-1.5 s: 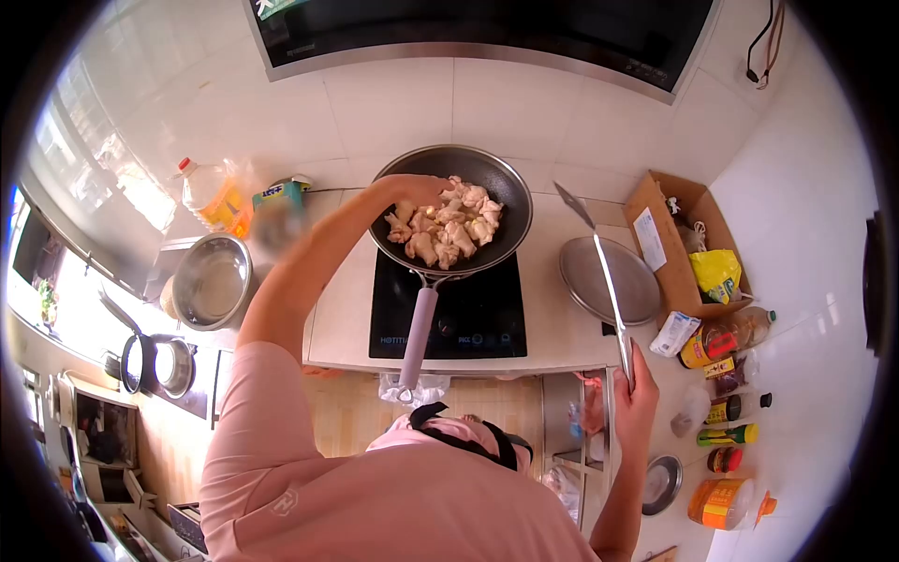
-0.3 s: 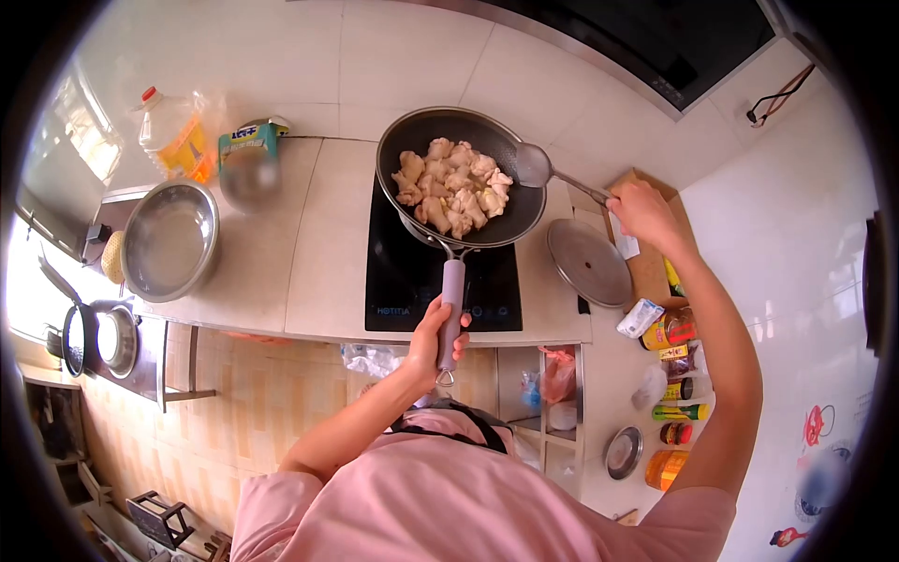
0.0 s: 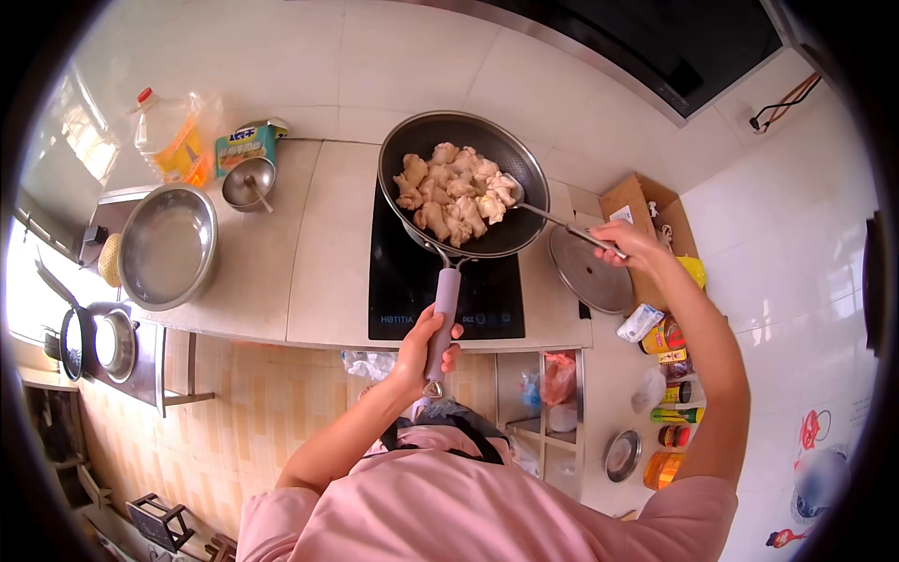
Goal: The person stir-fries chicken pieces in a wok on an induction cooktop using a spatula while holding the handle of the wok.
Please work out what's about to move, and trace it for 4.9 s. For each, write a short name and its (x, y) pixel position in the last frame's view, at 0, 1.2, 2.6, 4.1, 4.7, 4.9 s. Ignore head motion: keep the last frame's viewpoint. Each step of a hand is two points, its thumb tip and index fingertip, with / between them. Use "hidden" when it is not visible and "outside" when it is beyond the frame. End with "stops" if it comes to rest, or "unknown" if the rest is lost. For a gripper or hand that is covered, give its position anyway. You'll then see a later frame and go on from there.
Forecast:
metal spatula: (548, 216) (562, 188) (559, 182) (544, 196) (517, 171) (510, 177)
black wok with lilac handle: (464, 185) (486, 190) stops
chicken pieces: (454, 192) (477, 196) (476, 192) (477, 193) (465, 195) (461, 194)
right hand: (592, 229)/(597, 241) (604, 232)/(610, 233) (606, 223)/(611, 215) (597, 247)/(602, 235) (558, 210)/(565, 214) (548, 219)/(554, 226)

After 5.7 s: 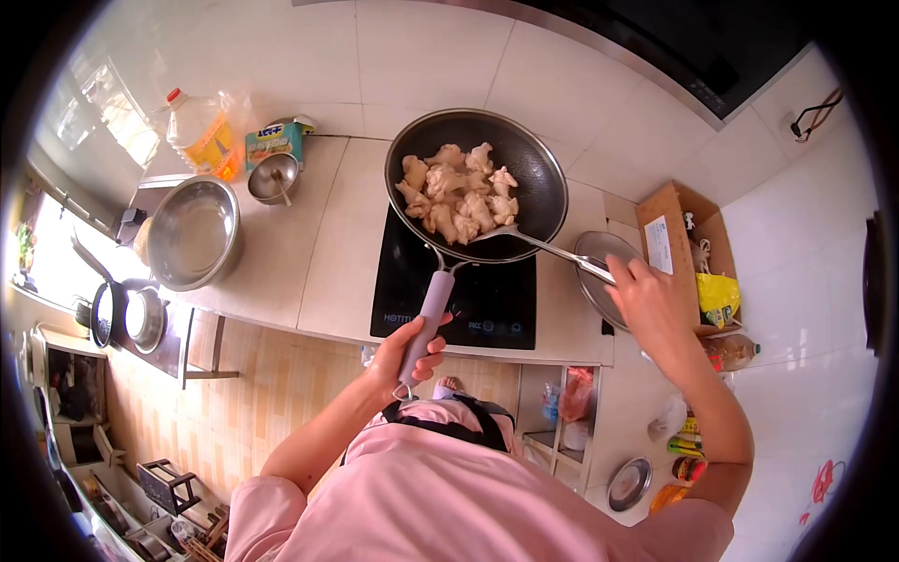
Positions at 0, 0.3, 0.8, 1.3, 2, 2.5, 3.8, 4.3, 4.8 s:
metal spatula: (541, 244) (523, 202) (556, 226) (508, 205) (495, 195) (543, 214) (494, 204) (477, 216) (492, 213)
chicken pieces: (458, 192) (453, 170) (457, 181) (461, 170) (466, 187) (476, 198) (476, 195) stops
right hand: (612, 291)/(616, 261) (578, 247)/(580, 224) (639, 267)/(638, 239) (572, 241)/(579, 226) (566, 243)/(565, 221) (630, 272)/(630, 251) (536, 238)/(539, 251) (548, 267)/(556, 275) (563, 272)/(566, 253)

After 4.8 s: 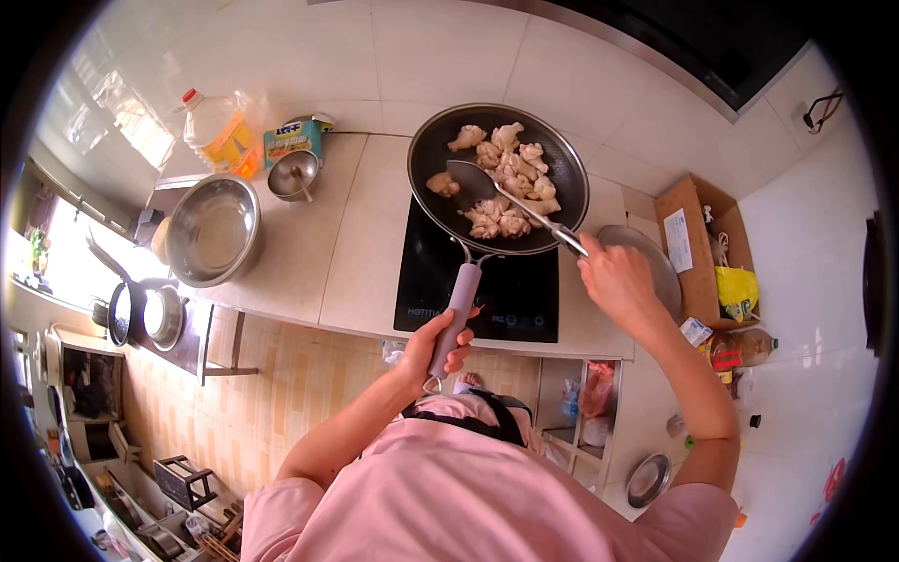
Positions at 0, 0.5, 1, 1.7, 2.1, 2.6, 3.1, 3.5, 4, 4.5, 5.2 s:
metal spatula: (517, 204) (527, 177) (541, 234) (517, 196) (498, 184) (546, 216) (570, 213) (537, 232) (560, 211) (545, 189) (536, 194)
right hand: (588, 262)/(590, 243) (589, 246)/(595, 218) (605, 289)/(603, 280) (567, 257)/(563, 255) (567, 248)/(566, 219) (615, 275)/(614, 250) (630, 267)/(631, 248) (601, 264)/(607, 278) (618, 273)/(618, 254) (608, 257)/(612, 232) (590, 254)/(596, 247)

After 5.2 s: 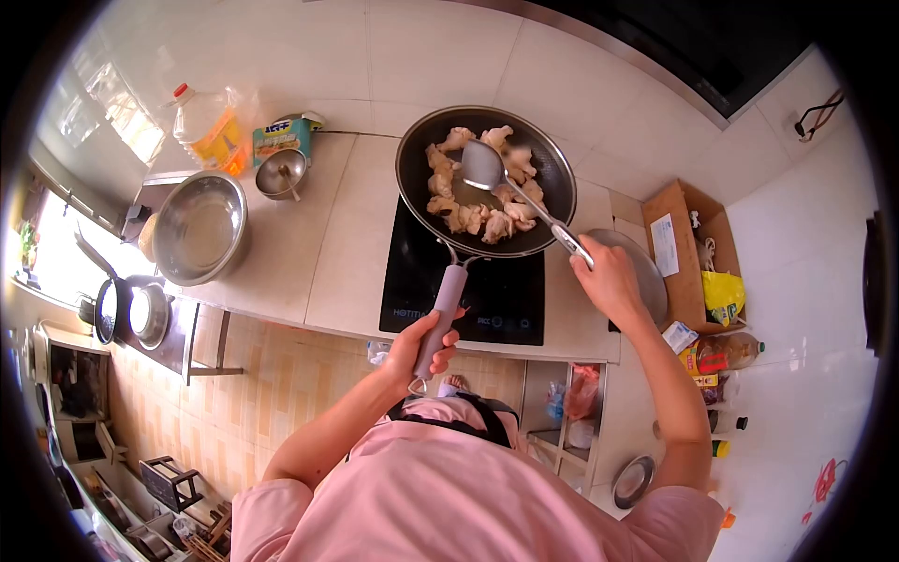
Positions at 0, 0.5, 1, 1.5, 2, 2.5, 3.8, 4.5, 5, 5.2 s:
metal spatula: (524, 197) (505, 206) (503, 191) (533, 180) (519, 144) (524, 149) (516, 188) (520, 197) (544, 162) (540, 155)
right hand: (577, 258)/(582, 250) (573, 268)/(575, 258) (560, 245)/(567, 235) (589, 243)/(594, 221) (582, 203)/(582, 185) (581, 206)/(584, 193) (566, 217)/(572, 230) (575, 207)/(575, 220) (603, 209)/(610, 206) (591, 200)/(600, 201)

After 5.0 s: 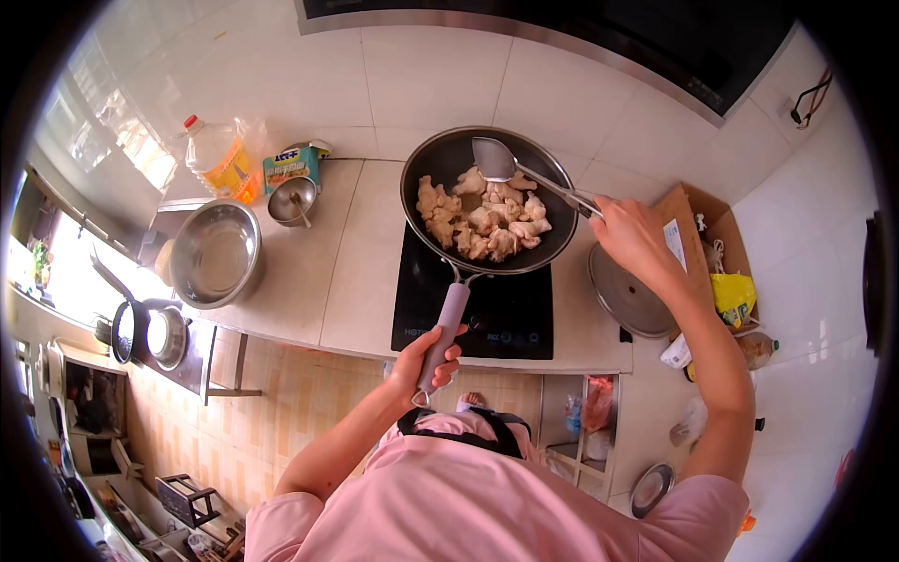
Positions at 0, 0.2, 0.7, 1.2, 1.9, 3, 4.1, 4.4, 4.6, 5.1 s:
metal spatula: (537, 178) (534, 172) (533, 165) (521, 173) (508, 167) (517, 200) (559, 180) (534, 147) (529, 154) (531, 179)
right hand: (597, 219)/(605, 216) (585, 212)/(595, 212) (592, 192)/(606, 198) (559, 152)/(570, 161) (557, 196)/(555, 209) (598, 248)/(582, 223) (604, 214)/(603, 225) (596, 200)/(598, 191) (587, 202)/(589, 190) (583, 227)/(588, 215)

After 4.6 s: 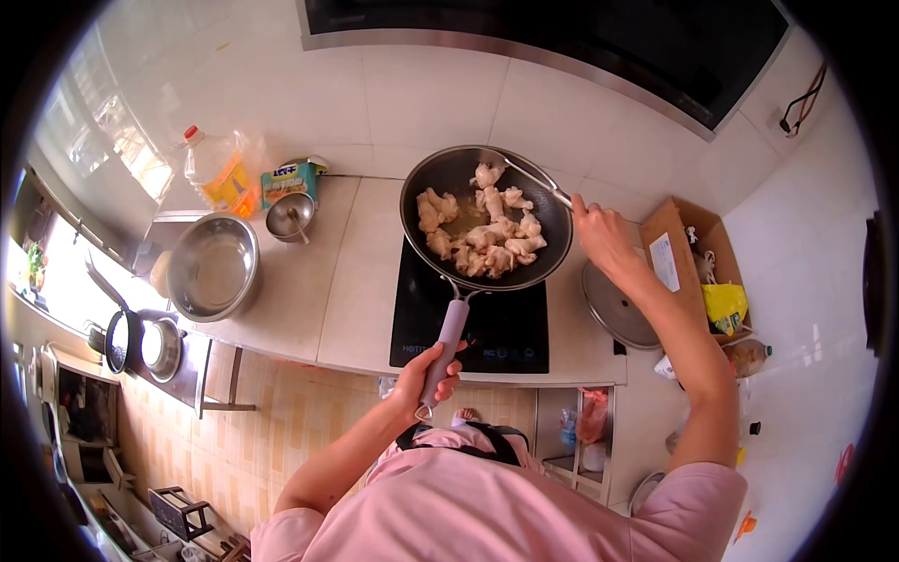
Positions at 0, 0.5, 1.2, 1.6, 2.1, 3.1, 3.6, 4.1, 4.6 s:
metal spatula: (527, 174) (529, 198) (513, 195) (517, 184) (505, 198) (519, 209) (499, 205) (556, 213) (563, 221)
right hand: (582, 220)/(585, 208) (579, 245)/(584, 233) (578, 245)/(582, 236) (574, 235)/(580, 226) (552, 225)/(557, 227) (561, 251)/(561, 262) (554, 241)/(559, 238) (605, 264)/(614, 256) (605, 264)/(611, 259)

